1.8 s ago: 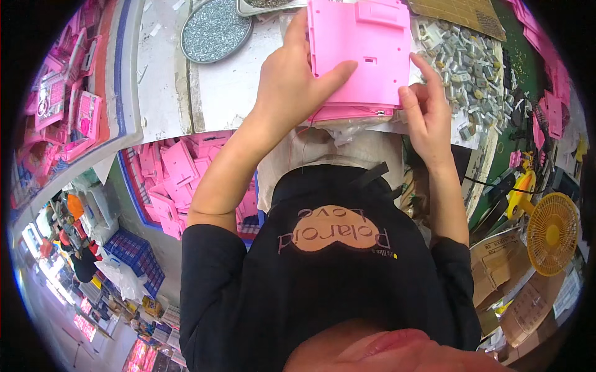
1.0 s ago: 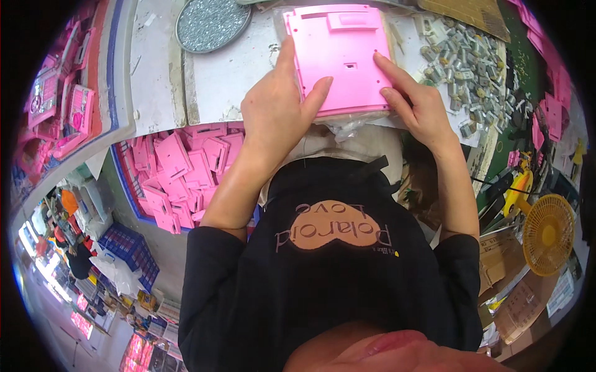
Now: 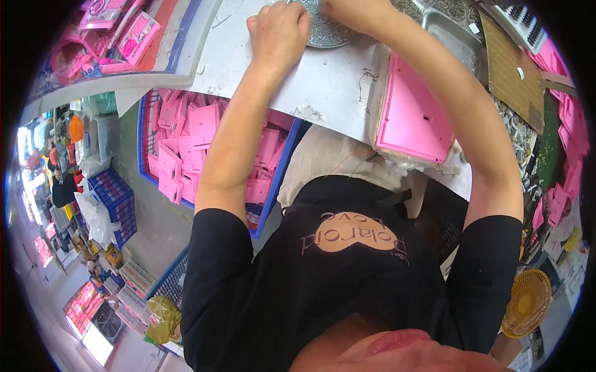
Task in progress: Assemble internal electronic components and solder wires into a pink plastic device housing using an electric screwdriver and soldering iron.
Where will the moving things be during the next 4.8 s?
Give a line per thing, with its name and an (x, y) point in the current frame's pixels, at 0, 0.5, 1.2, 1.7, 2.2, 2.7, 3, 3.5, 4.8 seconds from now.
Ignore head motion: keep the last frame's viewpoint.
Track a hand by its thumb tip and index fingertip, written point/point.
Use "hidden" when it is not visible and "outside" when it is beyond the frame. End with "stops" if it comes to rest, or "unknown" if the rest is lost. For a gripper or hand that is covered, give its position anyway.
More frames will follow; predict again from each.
left hand: (305, 19)/(299, 16) (301, 5)/(294, 5) (366, 58)/(357, 57) (392, 65)/(385, 61) (398, 67)/(383, 60) (325, 22)/(316, 22) (423, 109)/(422, 104) (433, 132)/(439, 128) (311, 19)/(301, 20)
right hand: (333, 4)/(337, 4) (400, 15)/(401, 12) (458, 79)/(455, 67) (478, 80)/(477, 71) (466, 117)/(464, 111) (443, 113)/(449, 111) (441, 112)/(446, 109) (442, 116)/(446, 104) unknown

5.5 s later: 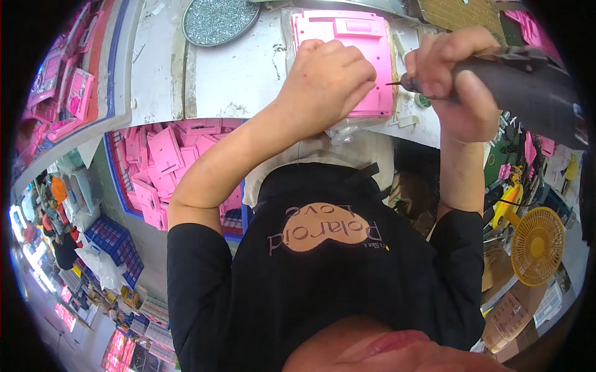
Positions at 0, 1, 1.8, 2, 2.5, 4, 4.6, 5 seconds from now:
dark grey electric screwdriver: (510, 86) (520, 125) (517, 147) (511, 145) (518, 144) (486, 72) outside outside
left hand: (365, 82)/(365, 75) (380, 102)/(373, 88) (375, 106)/(381, 103) (369, 102)/(370, 93) (212, 8)/(205, 15) (352, 88)/(345, 81) (353, 87)/(347, 81) (335, 70)/(335, 62)
right hand: (467, 89)/(447, 53) (525, 153)/(511, 97) (526, 178)/(523, 121) (508, 171)/(497, 110) (492, 138)/(486, 98) (409, 54)/(428, 55) outside (444, 30)/outside

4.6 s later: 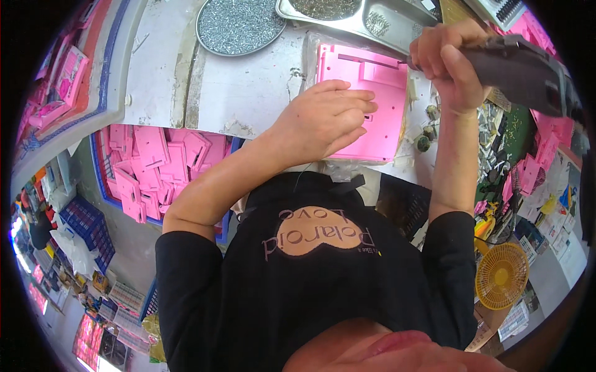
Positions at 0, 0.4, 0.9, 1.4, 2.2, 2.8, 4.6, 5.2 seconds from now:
dark grey electric screwdriver: (503, 70) (502, 166) (458, 28) (467, 43) (445, 47) (484, 151) (414, 159) (414, 220)
left hand: (360, 130)/(357, 124) (349, 115)/(351, 108) (246, 19)/(239, 21) (285, 38)/(274, 34) (314, 84)/(311, 76) (329, 98)/(323, 92) (252, 18)/(243, 20) (311, 125)/(307, 118)
right hand: (451, 49)/(452, 56) (478, 196)/(474, 136) (406, 14)/outside (373, 15)/(375, 25) (368, 38)/(367, 40) (465, 154)/(422, 90) (343, 143)/(350, 115) (365, 196)/(350, 142)

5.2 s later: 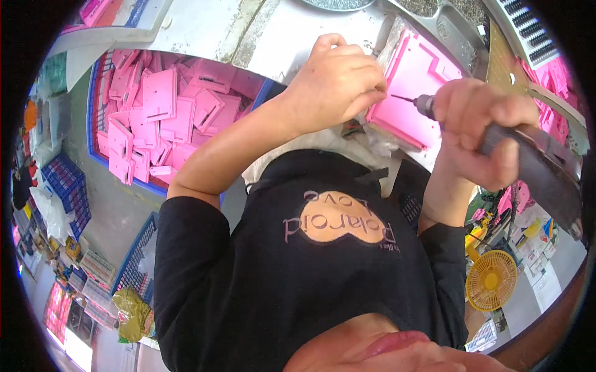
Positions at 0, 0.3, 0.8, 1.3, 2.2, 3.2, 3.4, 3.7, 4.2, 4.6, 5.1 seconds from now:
dark grey electric screwdriver: (527, 163) (522, 203) (490, 203) (550, 221) (527, 191) (569, 206) (571, 193) (576, 175) hidden hidden hidden
open pink housing with circuit board: hidden hidden hidden hidden hidden hidden hidden hidden outside (428, 93) (420, 92)
left hand: (377, 94)/(378, 86) (380, 105)/(385, 98) (361, 114)/(402, 103) (370, 105)/(405, 102) (413, 107)/(432, 97) (146, 97)/(133, 102) outside unknown
right hand: (494, 144)/(484, 104) (500, 185)/(494, 136) (421, 159)/(435, 143) (523, 188)/(522, 160) (492, 152)/(489, 145) (547, 175)/(549, 144) (540, 166)/(549, 133) (530, 174)/(552, 162) (488, 70)/(418, 19) (447, 104)/(440, 99) (443, 100)/(450, 95)

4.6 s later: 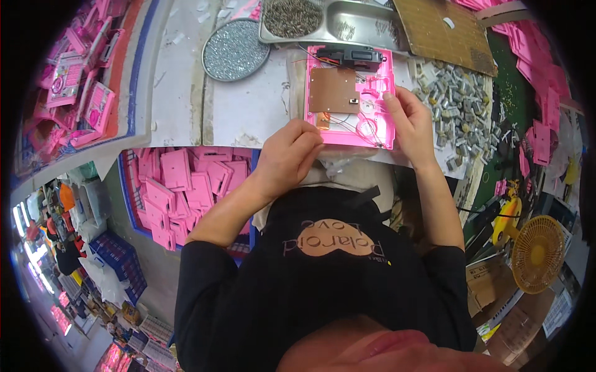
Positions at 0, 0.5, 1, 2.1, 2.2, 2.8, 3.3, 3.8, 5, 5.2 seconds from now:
left hand: (318, 145)/(319, 140) (318, 149)/(317, 145) (342, 104)/(348, 92) (342, 108)/(352, 92) (343, 108)/(353, 93) (340, 119)/(355, 101) (320, 156)/(325, 147) (310, 193)/(312, 184) (307, 160)/(309, 152) (307, 159)/(309, 151)
right hand: (382, 94)/(382, 92) (378, 93)/(382, 83) (361, 100)/(363, 94) (373, 101)/(359, 88) (376, 100)/(362, 86) (370, 179)/(373, 173) (347, 153)/(344, 127) (316, 157)/(318, 145) outside outside

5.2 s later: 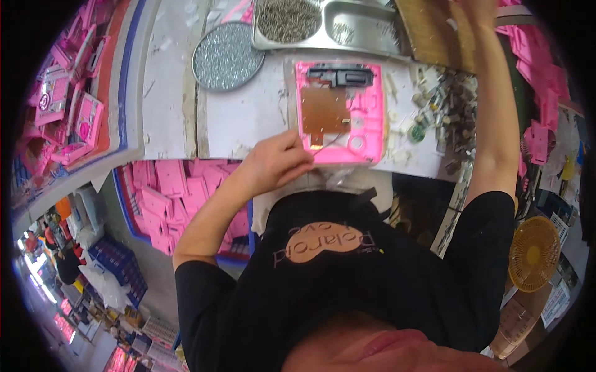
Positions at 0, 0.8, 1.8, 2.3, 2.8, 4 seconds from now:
small metal spring contact: hidden hidden hidden hidden (381, 23) (370, 29)
left hand: (308, 168)/(309, 160) (307, 166)/(308, 157) (375, 29)/(373, 24) (397, 34)/(394, 24) (379, 29)/(376, 24) (367, 18)/(370, 21)
right hand: outside (376, 144)/(373, 133) (437, 118)/(444, 114) (397, 25)/(389, 42) (390, 20)/(387, 37) (385, 21)/(381, 26)

